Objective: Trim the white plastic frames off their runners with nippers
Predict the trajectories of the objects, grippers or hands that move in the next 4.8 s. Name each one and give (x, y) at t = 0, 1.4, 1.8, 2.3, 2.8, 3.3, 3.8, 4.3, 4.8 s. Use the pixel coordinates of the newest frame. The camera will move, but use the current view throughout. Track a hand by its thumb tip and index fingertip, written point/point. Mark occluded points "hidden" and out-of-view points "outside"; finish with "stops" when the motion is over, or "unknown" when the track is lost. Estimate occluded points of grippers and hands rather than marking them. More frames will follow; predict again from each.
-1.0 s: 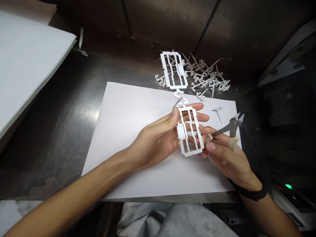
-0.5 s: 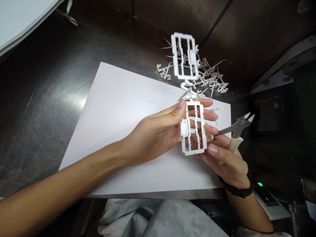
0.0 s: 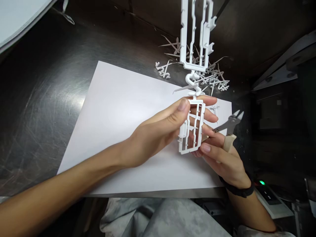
pair of white plastic frames on a runner: (194, 84) (192, 102) (193, 104) (199, 120) (212, 138) (205, 84) (162, 64) (193, 98) (203, 116)
metal nippers with cream handles: (228, 129) (229, 122) (231, 125) (254, 120) (295, 121) (271, 111) (230, 118) (244, 119) (249, 122)
left hand: (191, 100)/(219, 103) (186, 103)/(204, 126) (183, 100)/(205, 128) (193, 117)/(207, 144) (201, 130)/(207, 164) (185, 109)/(200, 123) (178, 90)/(177, 86) (196, 115)/(194, 121) (203, 128)/(196, 142)
right hand: (201, 145)/(200, 143) (209, 125)/(203, 131) (212, 124)/(204, 133) (230, 121)/(219, 128) (261, 115)/(245, 124) (244, 109)/(238, 115) (214, 118)/(202, 117) (220, 121)/(212, 133) (233, 120)/(219, 120)

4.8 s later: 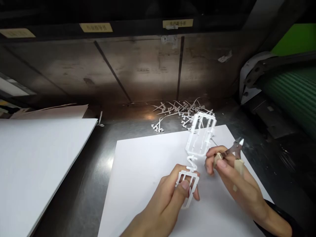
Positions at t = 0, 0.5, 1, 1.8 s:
pair of white plastic frames on a runner: (193, 163) (213, 185) (212, 184) (179, 147)
metal nippers with cream handles: (234, 154) (300, 155) (286, 148) (232, 147)
left hand: (192, 178)/(198, 189) (203, 196)/(200, 217) (200, 196)/(194, 217) (175, 164)/(191, 160)
right hand: (219, 157)/(211, 158) (259, 150)/(255, 159) (245, 150)/(240, 149) (224, 139)/(231, 146)

